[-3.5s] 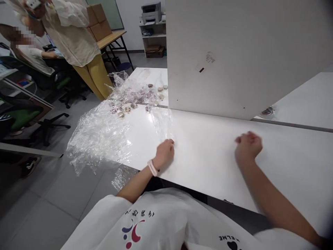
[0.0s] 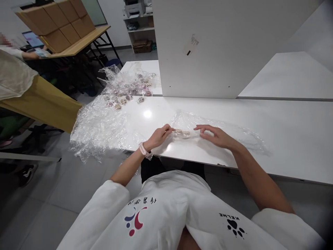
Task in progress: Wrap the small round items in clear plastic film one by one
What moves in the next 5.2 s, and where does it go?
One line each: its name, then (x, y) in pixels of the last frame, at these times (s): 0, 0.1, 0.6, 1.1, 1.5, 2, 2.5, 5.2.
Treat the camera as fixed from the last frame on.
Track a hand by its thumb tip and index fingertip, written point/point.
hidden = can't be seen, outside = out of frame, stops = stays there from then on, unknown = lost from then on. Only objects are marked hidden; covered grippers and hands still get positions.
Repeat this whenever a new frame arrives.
long clear plastic film sheet: (208, 135) (200, 130) (204, 133) (201, 131) (200, 126) (196, 128) (184, 126) hidden
small round gold item: (178, 132) (178, 130) (178, 126) (178, 130) (178, 127) (179, 123) (175, 117) hidden
small round gold item: (186, 133) (186, 131) (186, 126) (185, 129) (185, 127) (185, 123) (179, 119) hidden
left hand: (171, 131)/(171, 135) (171, 123)/(170, 127) (177, 126)/(180, 120) (178, 127)/(176, 126) (179, 133)/(189, 123) (177, 120)/(179, 119) (174, 115)/(179, 116) (166, 115)/(171, 114)
right hand: (200, 135)/(202, 137) (198, 125)/(200, 128) (187, 127)/(186, 118) (186, 125)/(189, 130) (187, 120)/(189, 123) (185, 126)/(188, 123) (197, 133)/(198, 133) (217, 116)/(217, 113)

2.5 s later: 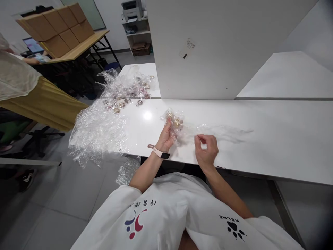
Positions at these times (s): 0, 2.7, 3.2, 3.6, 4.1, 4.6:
clear plastic film sheet: hidden (139, 97) (176, 131) (192, 150) (187, 149) (187, 151)
small round pink item: hidden hidden (164, 123) (187, 140) (185, 140) (183, 141)
left hand: (172, 118)/(177, 119) (164, 118)/(169, 117) (188, 157)/(195, 149) (157, 143)/(158, 148) (170, 154)/(170, 157) (186, 148)/(184, 131)
right hand: (195, 136)/(196, 135) (215, 117)/(216, 115) (194, 131)/(192, 126) (218, 168)/(206, 167) (211, 131)/(209, 131) (187, 139)/(186, 133)

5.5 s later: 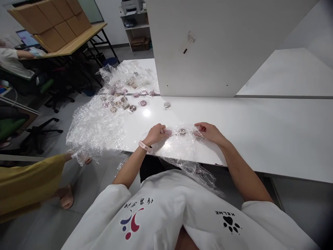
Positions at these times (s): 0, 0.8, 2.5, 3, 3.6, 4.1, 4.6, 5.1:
small round pink item: (182, 132) (179, 124) hidden hidden hidden hidden hidden hidden
clear plastic film sheet: hidden hidden (205, 58) (186, 129) (190, 131) (184, 131) (186, 126) (187, 137)
small round dark brown item: hidden hidden (241, 129) (187, 135) (178, 140) stops
small round dark brown item: hidden hidden (251, 124) (190, 137) (183, 147) (183, 147) (183, 138) (183, 131)
left hand: (170, 135)/(163, 135) (178, 126)/(173, 127) (214, 69)/(198, 88) (185, 159)/(190, 156) (159, 158)/(164, 157) (156, 124)/(154, 127) (184, 145)/(189, 132) (177, 128)/(176, 131)
right hand: (195, 132)/(195, 126) (187, 128)/(186, 122) (241, 120)/(246, 117) (185, 138)/(183, 134) (185, 161)/(186, 138) (205, 141)/(205, 146) (200, 124)/(200, 121) (199, 131)/(199, 136)

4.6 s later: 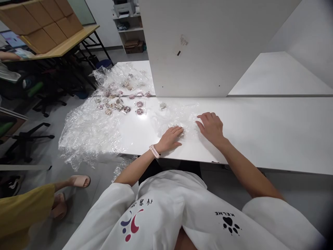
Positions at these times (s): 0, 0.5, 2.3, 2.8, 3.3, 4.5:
clear plastic film sheet: (182, 125) (184, 136) hidden (238, 89) (238, 89) hidden
clear plastic film sheet: hidden hidden hidden hidden (112, 55) (186, 128)
left hand: (181, 144)/(185, 131) (173, 127)/(173, 130) (164, 134)/(164, 130) (142, 105)/(141, 102) (106, 67)/(108, 69) (174, 136)/(169, 127)
right hand: (196, 123)/(195, 120) (195, 129)/(195, 134) unknown

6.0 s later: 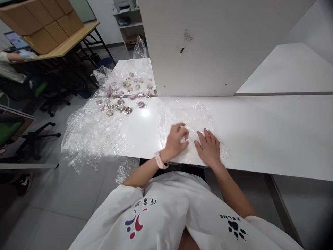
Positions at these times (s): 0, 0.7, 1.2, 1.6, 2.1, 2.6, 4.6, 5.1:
clear plastic film sheet: (190, 128) (185, 134) (183, 125) (184, 124) (182, 132) (179, 130) (246, 86) (246, 86)
small round silver item: (184, 138) (185, 146) (183, 131) (183, 130) (180, 134) (176, 127) hidden hidden
small round pink item: (183, 140) (183, 146) (182, 132) (180, 133) (178, 134) (174, 128) hidden hidden
clear plastic film sheet: hidden hidden hidden hidden hidden hidden (128, 84) (158, 115)
left hand: (184, 136)/(186, 134) (164, 147)/(165, 150) (169, 131)/(172, 122) (180, 134)/(183, 128) (172, 133)/(177, 128) unknown
right hand: (196, 141)/(198, 132) (211, 156)/(208, 156) (195, 128)/(198, 131) (190, 136)/(188, 129) (188, 134)/(190, 134) (188, 139)/(186, 136) (235, 98)/(259, 85) (229, 114)/(241, 106)

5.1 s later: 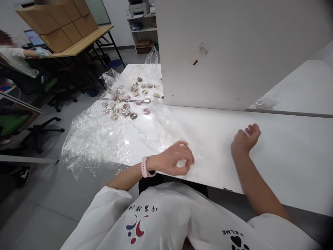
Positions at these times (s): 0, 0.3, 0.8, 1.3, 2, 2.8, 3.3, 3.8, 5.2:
clear plastic film sheet: (166, 132) (193, 161) (195, 159) (190, 155) (190, 155) (190, 155) (195, 154) (186, 144) (182, 146)
small round pink item: (146, 111) (146, 111) (146, 111) (146, 113) (147, 116) (198, 157) (198, 157) (191, 144) (186, 143)
small round pink item: (147, 101) (147, 101) (147, 101) hidden hidden (190, 163) (184, 160) (177, 144) (174, 137)
left hand: (190, 171)/(189, 173) (200, 199)/(195, 199) (182, 151)/(180, 144) (160, 106)/(151, 97) (144, 119)/(146, 116) (193, 187)/(196, 159) (175, 161)/(176, 165) (175, 140)/(177, 132) unknown
right hand: (240, 131)/(254, 124) (233, 162)/(227, 145) (193, 154)/(190, 144) (194, 150)/(192, 140) (195, 150)/(192, 140) (212, 183)/(210, 159) (213, 169)/(211, 170) (195, 138)/(196, 139) (196, 155)/(195, 147)

